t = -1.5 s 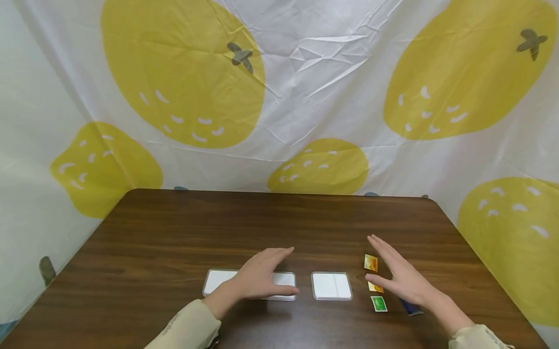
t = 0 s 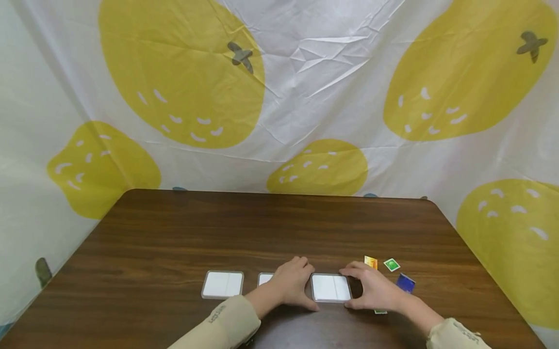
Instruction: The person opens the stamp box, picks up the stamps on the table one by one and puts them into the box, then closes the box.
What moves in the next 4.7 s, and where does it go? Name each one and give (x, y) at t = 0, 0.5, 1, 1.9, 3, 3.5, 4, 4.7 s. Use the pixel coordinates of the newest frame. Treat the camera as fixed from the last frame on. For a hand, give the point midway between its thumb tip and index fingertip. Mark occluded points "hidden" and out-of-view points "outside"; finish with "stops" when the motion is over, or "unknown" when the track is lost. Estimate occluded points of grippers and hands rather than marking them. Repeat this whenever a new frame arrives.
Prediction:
clear plastic box lid: (332, 288) (331, 288) (331, 287) (333, 281) (327, 253) stops
left hand: (316, 284) (316, 284) (315, 283) (314, 283) (313, 283) (314, 283) (314, 281) (277, 282)
right hand: (341, 281) (340, 283) (340, 282) (343, 273) (336, 248) (337, 248) (338, 245) (325, 258)

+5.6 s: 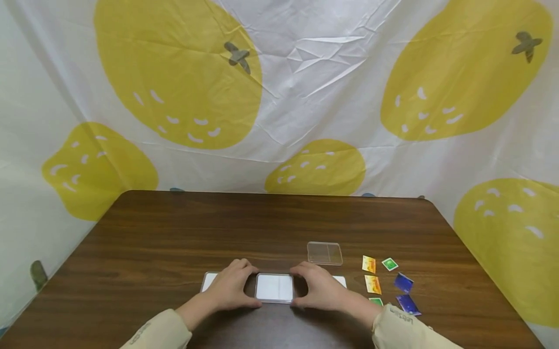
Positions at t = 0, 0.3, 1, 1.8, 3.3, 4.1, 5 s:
clear plastic box lid: (274, 288) (273, 287) (275, 285) (274, 282) (278, 251) stops
left hand: (264, 281) (264, 282) (264, 283) (263, 283) (263, 283) (263, 283) (225, 277)
right hand: (294, 280) (291, 281) (290, 282) (292, 276) (293, 247) (294, 243) (284, 255)

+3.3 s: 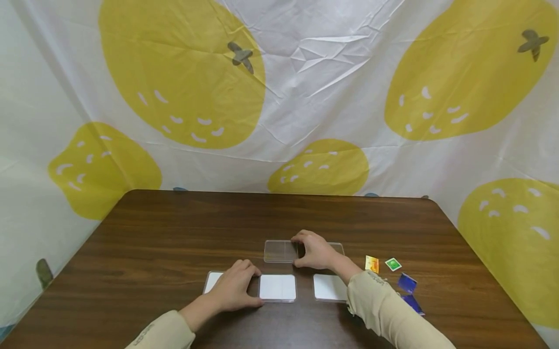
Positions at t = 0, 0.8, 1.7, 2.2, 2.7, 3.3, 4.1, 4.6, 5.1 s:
clear plastic box lid: (212, 279) (212, 279) (212, 279) (212, 279) (212, 279) (230, 294) (228, 286) (230, 272) (231, 259)
left hand: (266, 282) (266, 282) (228, 276) (218, 280) stops
right hand: (296, 247) (297, 243) (287, 255) (265, 269) (247, 279) (246, 280) (245, 279) (248, 266) (249, 253)

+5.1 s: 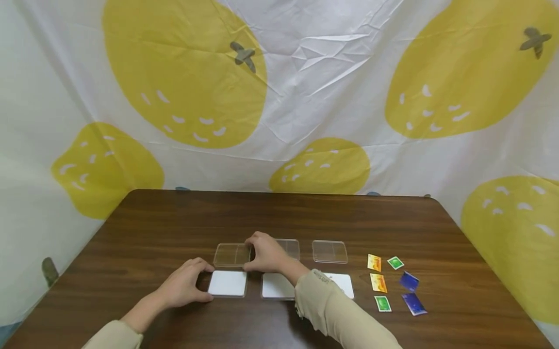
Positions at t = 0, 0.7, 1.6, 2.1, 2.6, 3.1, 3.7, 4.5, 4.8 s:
left hand: (221, 277) (221, 278) (221, 273) (224, 270) (257, 270) (297, 277) (318, 275) stops
right hand: (251, 251) (251, 245) (269, 244) (302, 253) (331, 266) (356, 256) (372, 251) (373, 255) (373, 256)

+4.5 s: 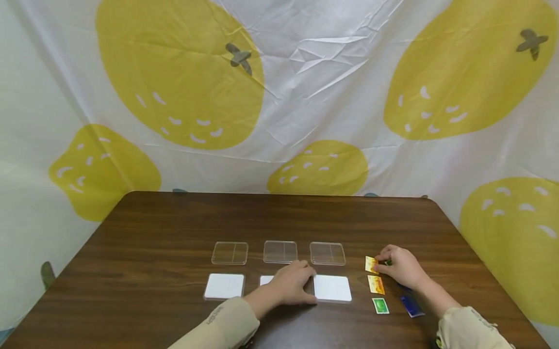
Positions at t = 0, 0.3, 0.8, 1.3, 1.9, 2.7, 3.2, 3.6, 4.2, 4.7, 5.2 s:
yellow-orange stamp: (372, 265) (372, 265) (371, 266) (370, 265) (369, 265) (368, 264) (367, 264) (366, 266) (346, 284) (340, 288) (341, 288)
right hand: (372, 258) (371, 258) (371, 260) (370, 257) (370, 258) (371, 258) (372, 255) (370, 255) (351, 270) (345, 275) (345, 275)

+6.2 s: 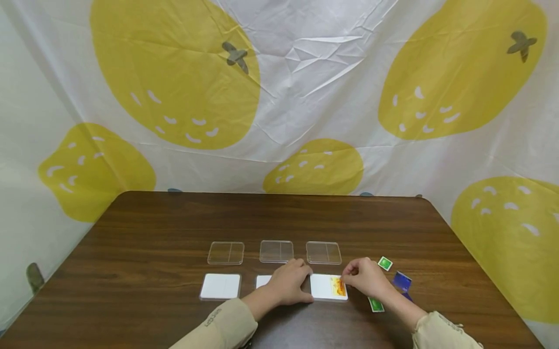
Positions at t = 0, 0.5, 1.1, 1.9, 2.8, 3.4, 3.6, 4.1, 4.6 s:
right hand: (342, 272) (357, 264) (371, 272) (370, 275) (371, 273) (371, 273) (370, 273) (373, 273) (371, 265)

